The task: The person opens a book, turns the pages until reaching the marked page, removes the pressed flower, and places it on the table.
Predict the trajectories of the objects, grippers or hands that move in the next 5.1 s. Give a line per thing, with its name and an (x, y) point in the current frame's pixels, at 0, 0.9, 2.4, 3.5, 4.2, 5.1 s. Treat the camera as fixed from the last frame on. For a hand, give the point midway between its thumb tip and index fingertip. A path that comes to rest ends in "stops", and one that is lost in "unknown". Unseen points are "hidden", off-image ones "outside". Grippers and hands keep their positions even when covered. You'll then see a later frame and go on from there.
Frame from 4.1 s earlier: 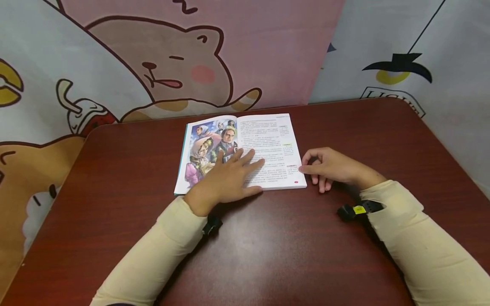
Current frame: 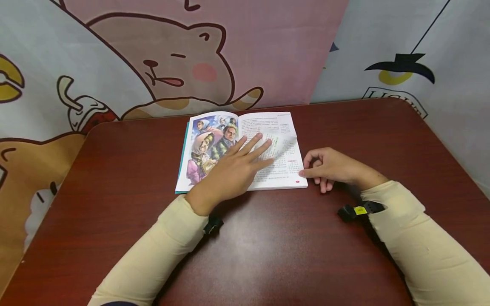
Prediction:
left hand: (270, 165) (264, 163) (259, 163) (251, 160) (267, 170) unknown

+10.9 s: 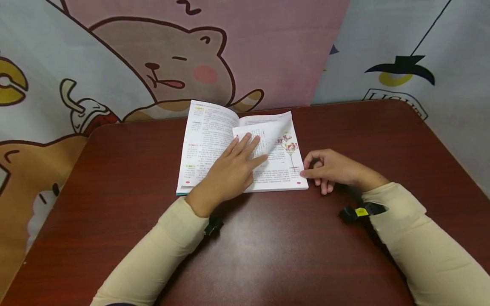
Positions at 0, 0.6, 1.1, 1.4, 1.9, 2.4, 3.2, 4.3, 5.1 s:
left hand: (264, 163) (260, 158) (259, 158) (258, 159) (254, 162) (254, 163) (263, 169) unknown

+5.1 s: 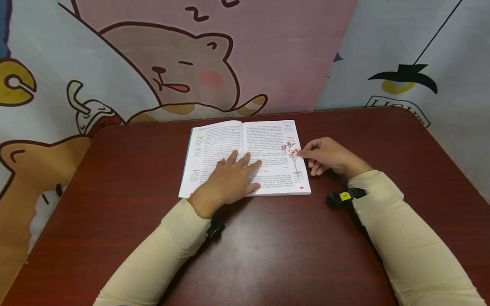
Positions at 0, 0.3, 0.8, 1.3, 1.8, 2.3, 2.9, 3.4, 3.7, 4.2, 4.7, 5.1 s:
pink pressed flower sprig: (292, 153) (293, 153) (294, 153) (299, 151) (307, 148) (312, 150) stops
right hand: (304, 155) (305, 155) (306, 154) (312, 150) (320, 145) (325, 149) (327, 151) (328, 150) (328, 148) (320, 148) (313, 163) (311, 171)

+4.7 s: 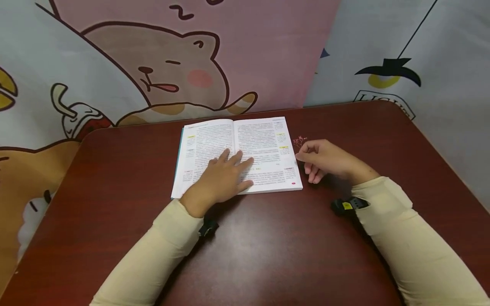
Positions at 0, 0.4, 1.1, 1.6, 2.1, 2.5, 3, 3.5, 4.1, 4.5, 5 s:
paperback book with teal and white cover: (235, 156) (235, 156) (235, 156) (236, 156) (236, 154) (236, 152) (240, 151) (244, 150) (260, 151) (263, 149) (264, 149)
left hand: (259, 171) (259, 172) (240, 181) (232, 178) (227, 172) (228, 164) (227, 159) (233, 160) (254, 145) (277, 152) (274, 170)
right hand: (304, 159) (302, 167) (302, 172) stops

